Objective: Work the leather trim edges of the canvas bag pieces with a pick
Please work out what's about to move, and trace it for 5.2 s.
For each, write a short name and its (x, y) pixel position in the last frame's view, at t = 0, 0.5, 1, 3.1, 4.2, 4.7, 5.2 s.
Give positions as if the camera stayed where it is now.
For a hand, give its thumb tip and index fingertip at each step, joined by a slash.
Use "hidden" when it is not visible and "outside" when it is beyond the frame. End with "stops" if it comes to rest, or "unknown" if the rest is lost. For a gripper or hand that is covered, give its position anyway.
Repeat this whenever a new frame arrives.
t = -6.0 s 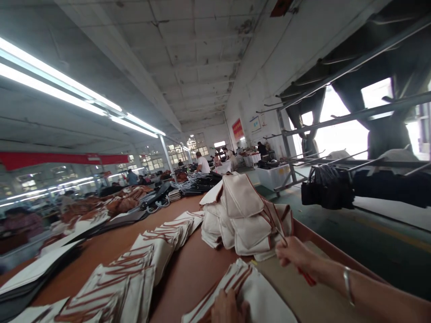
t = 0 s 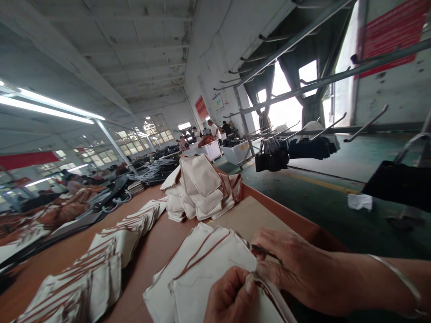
red-handled metal pick: (264, 252) (263, 287) (288, 265) (299, 243) (277, 251) (275, 250) (284, 255)
cream canvas bag piece with brown leather trim: (269, 303) (271, 311) (274, 307) (283, 311) (272, 297) (277, 300) (272, 302)
right hand: (264, 266)/(263, 265) (280, 295)/(284, 301) (273, 282)/(267, 281) (271, 226)/(282, 249) (268, 285)/(261, 267) (268, 282)/(266, 269) (273, 278)/(268, 277)

